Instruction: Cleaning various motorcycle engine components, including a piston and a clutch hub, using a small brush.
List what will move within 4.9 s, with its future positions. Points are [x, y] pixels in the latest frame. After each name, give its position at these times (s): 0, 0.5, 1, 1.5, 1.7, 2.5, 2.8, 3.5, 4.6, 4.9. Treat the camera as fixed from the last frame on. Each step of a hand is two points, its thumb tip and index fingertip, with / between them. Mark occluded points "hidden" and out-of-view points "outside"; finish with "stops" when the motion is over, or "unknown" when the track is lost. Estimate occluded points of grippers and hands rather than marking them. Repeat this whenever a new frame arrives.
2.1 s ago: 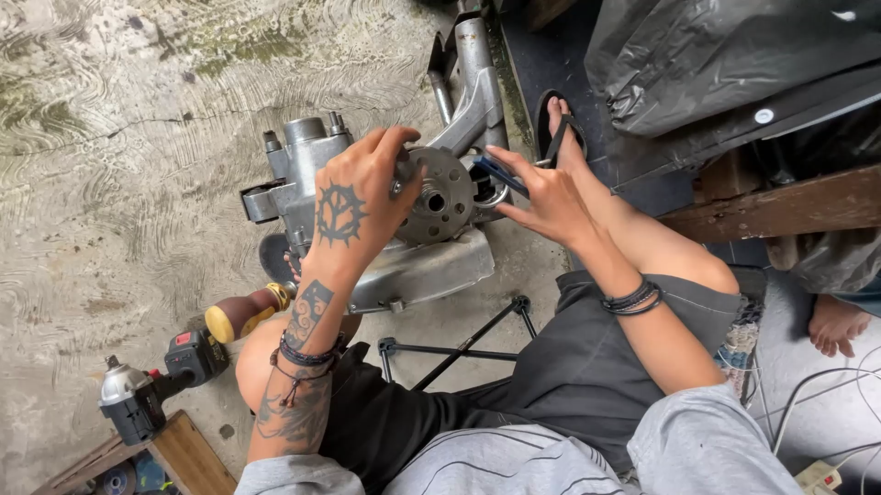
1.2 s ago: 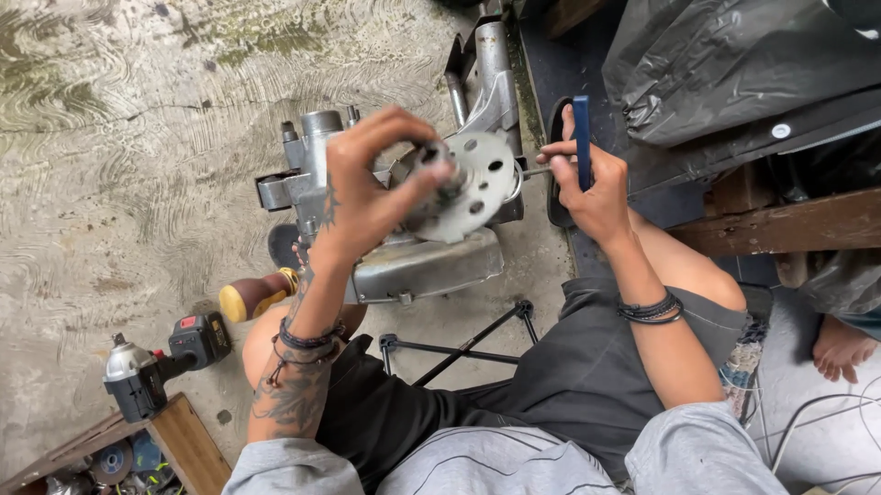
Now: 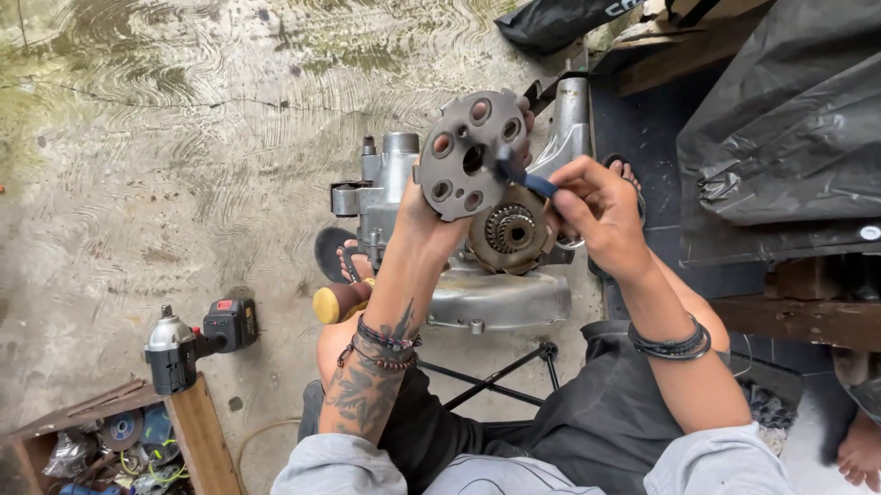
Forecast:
perforated metal clutch hub: [474, 157] [477, 166] [480, 165] [483, 169] [481, 165] [479, 176] [485, 181] [485, 179] [501, 186] [501, 185]
small blue-handled brush: [544, 188] [552, 187] [530, 212] [557, 182] [524, 212] [557, 189] [556, 193] [554, 195] [533, 230] [533, 229]
left hand: [445, 123]/[484, 116] [458, 119]/[493, 116] [461, 131]/[494, 121] [475, 125]/[502, 118] [470, 124]/[500, 121] [471, 148]/[496, 132] [492, 138]/[517, 126] [493, 140]/[520, 123] [504, 147]/[533, 133] [507, 147]/[534, 131]
right hand: [557, 192]/[546, 186] [563, 192]/[560, 185] [537, 218]/[536, 212] [567, 184]/[560, 180] [535, 208]/[534, 204] [562, 192]/[566, 190] [561, 197]/[565, 192] [559, 199]/[564, 197] [530, 233]/[540, 227] [534, 229]/[542, 225]

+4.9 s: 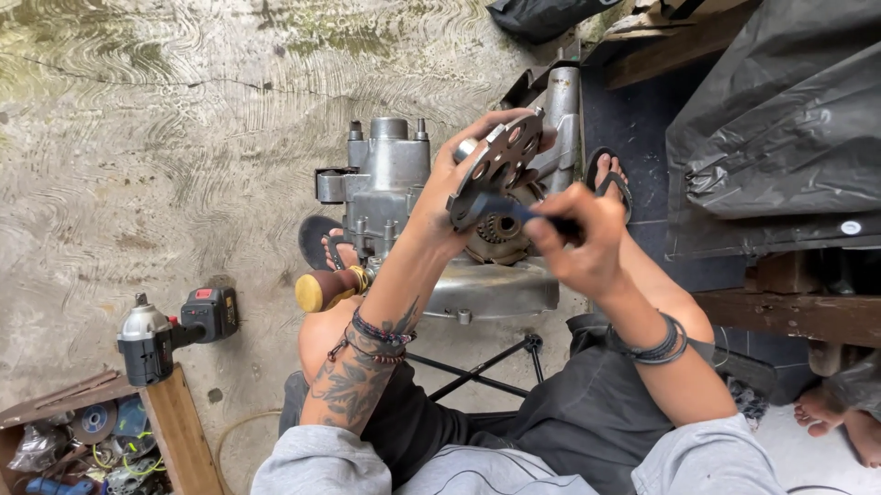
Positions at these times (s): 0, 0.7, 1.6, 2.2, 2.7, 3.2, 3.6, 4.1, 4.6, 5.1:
perforated metal clutch hub: [496, 169] [502, 173] [560, 142] [499, 116] [502, 121] [504, 150] [505, 151] [505, 160] [529, 187] [527, 196]
small blue-handled brush: [526, 216] [522, 211] [641, 189] [543, 158] [557, 154] [556, 163] [559, 162] [574, 157] [613, 162] [609, 161]
left hand: [503, 129]/[531, 113] [520, 131]/[545, 116] [514, 130]/[515, 83] [472, 100]/[477, 107] [478, 113]/[475, 136] [496, 122]/[482, 152] [496, 121]/[488, 151] [453, 113]/[489, 144] [498, 132]/[516, 170] [502, 135]/[508, 182]
right hand: [527, 217]/[535, 213] [525, 215]/[528, 228] [603, 156]/[595, 151] [549, 171]/[527, 198] [567, 168]/[549, 202] [566, 177]/[554, 213] [570, 177]/[559, 215] [579, 153]/[583, 164] [575, 154]/[602, 159] [577, 154]/[608, 167]

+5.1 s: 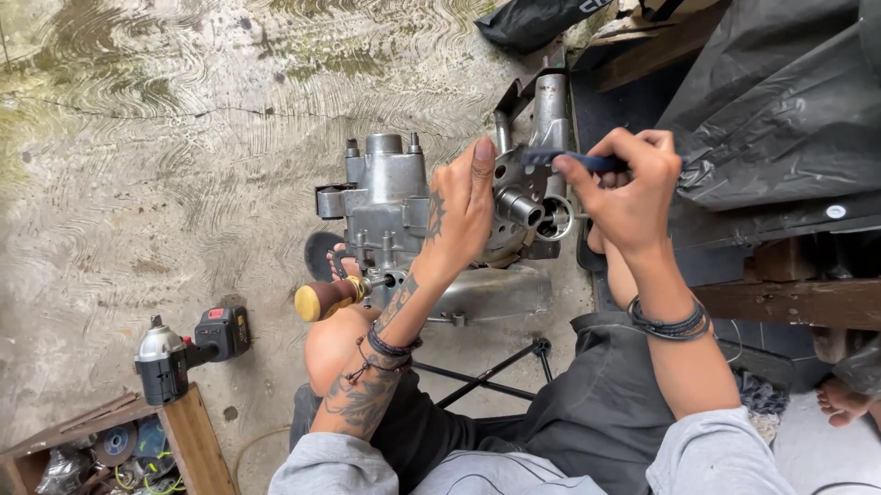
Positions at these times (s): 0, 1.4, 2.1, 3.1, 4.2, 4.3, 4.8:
perforated metal clutch hub: [511, 201] [482, 136] [465, 139] [463, 142] [476, 144] [469, 144] [483, 148]
small blue-handled brush: [589, 162] [598, 158] [511, 213] [513, 208] [521, 189] [507, 207] [507, 205]
left hand: [481, 144]/[493, 189] [365, 101]/[478, 87] [353, 117]/[477, 63] [351, 119]/[475, 65] [378, 140]/[478, 70] [369, 142]/[467, 70] [408, 176]/[480, 77]
right hand: [557, 158]/[589, 168] [595, 184]/[607, 151] [522, 224]/[517, 206] [530, 215]/[523, 204] [532, 199]/[531, 190] [513, 220]/[517, 214] [523, 224]/[511, 242]

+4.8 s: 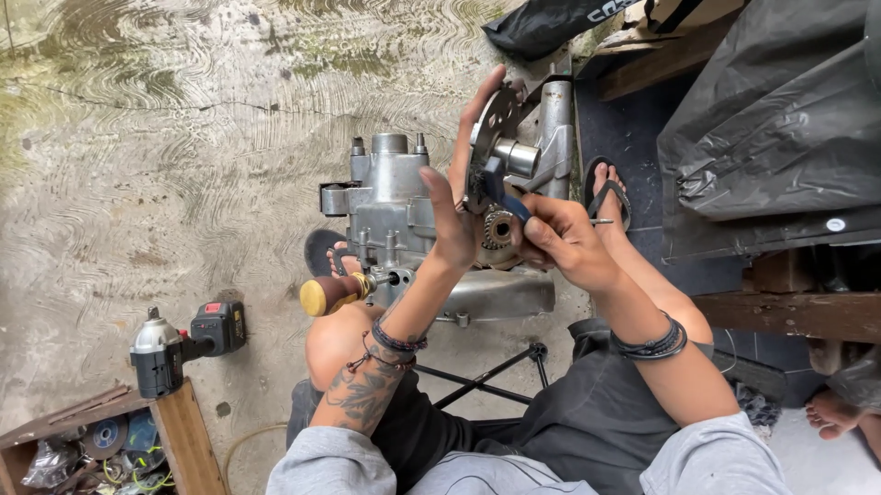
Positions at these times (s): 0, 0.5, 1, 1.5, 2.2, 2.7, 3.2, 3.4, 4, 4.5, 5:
perforated metal clutch hub: [496, 148] [480, 143] [471, 141] [464, 139] [486, 154] [486, 160] [495, 170] [496, 173] [516, 179] [525, 183] [521, 187]
small blue-handled brush: [515, 206] [502, 213] [542, 191] [558, 154] [566, 151] [552, 170] [550, 180] [568, 166] [599, 156] [566, 202] [591, 172]
left hand: [422, 173]/[495, 78] [395, 169]/[472, 74] [399, 136]/[467, 61] [416, 138]/[459, 60] [407, 140]/[498, 84] [423, 132]/[521, 92] [446, 136]/[534, 104] [447, 140]/[539, 105] [490, 156]/[553, 120] [498, 164]/[567, 141] [491, 160]/[565, 134]
right hand: [531, 225]/[517, 243] [516, 227]/[507, 245] [552, 200]/[540, 203] [573, 170]/[557, 186] [574, 166]/[563, 184] [561, 186]/[549, 192] [556, 193]/[546, 202] [570, 162]/[556, 175] [586, 162]/[612, 156] [542, 212]/[573, 196] [574, 182]/[602, 174]

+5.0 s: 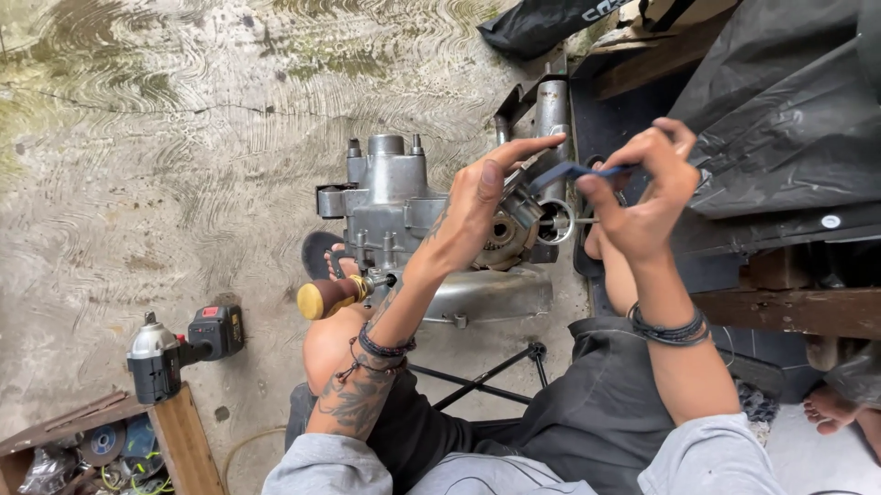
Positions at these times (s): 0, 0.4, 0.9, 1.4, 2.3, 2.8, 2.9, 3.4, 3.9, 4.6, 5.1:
perforated metal clutch hub: [519, 188] [517, 183] [495, 173] [469, 151] [477, 144] [525, 173] [528, 169] [534, 185] [533, 194] [504, 173] [501, 172]
small blue-handled brush: [589, 172] [566, 190] [573, 167] [532, 194] [578, 154] [582, 194] [603, 174] [603, 180] [597, 187] [581, 187] [573, 199]
left hand: [489, 162]/[563, 134] [480, 159]/[561, 133] [424, 140]/[536, 103] [391, 125]/[470, 77] [459, 141]/[487, 86] [523, 174]/[551, 127] [524, 178]/[559, 132] [515, 184]/[576, 147] [500, 179]/[580, 150] [460, 140]/[496, 99] [500, 161]/[486, 104]
right hand: [572, 183]/[600, 173] [548, 198]/[578, 187] [558, 167]/[575, 183] [522, 193]/[550, 214] [589, 158]/[574, 174] [544, 202]/[571, 191] [564, 171]/[591, 174] [566, 179]/[598, 182] [563, 188]/[594, 190] [559, 184]/[581, 186] [550, 194]/[573, 204]

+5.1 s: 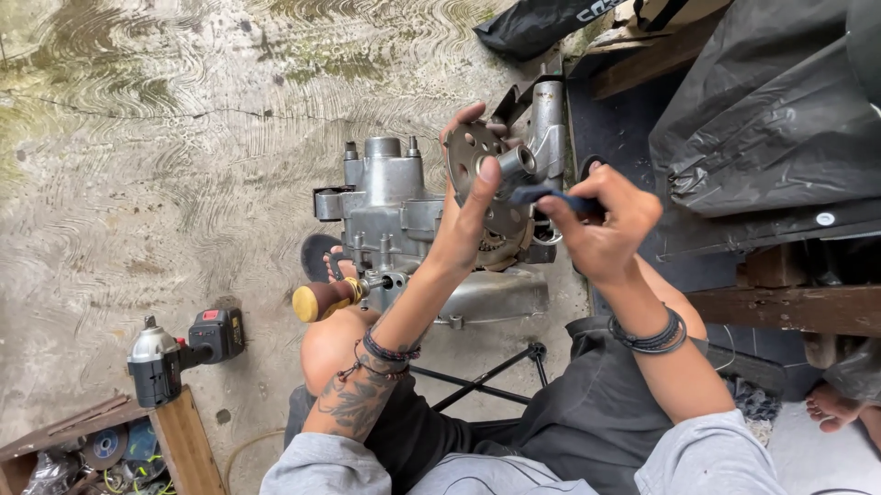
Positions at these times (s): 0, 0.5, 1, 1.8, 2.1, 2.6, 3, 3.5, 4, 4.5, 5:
small blue-handled brush: [564, 201] [576, 190] [547, 185] [545, 181] [544, 182] [557, 183] [563, 174] [552, 191] [571, 173] [554, 192] [570, 176]
left hand: [490, 164]/[476, 107] [454, 143]/[511, 99] [459, 161]/[501, 104] [463, 168]/[503, 105] [457, 168]/[499, 103] [463, 162]/[497, 101] [461, 163]/[500, 104] [464, 162]/[502, 109] [457, 160]/[497, 109] [461, 159]/[504, 109] [461, 155]/[506, 114]
right hand: [541, 196]/[565, 206] [570, 186]/[575, 203] [540, 189]/[550, 181] [544, 189]/[554, 184] [540, 188]/[552, 182] [526, 195]/[542, 188] [536, 182]/[550, 176] [511, 206]/[521, 202] [539, 182]/[551, 177] [514, 210]/[525, 203] [542, 186]/[556, 180]

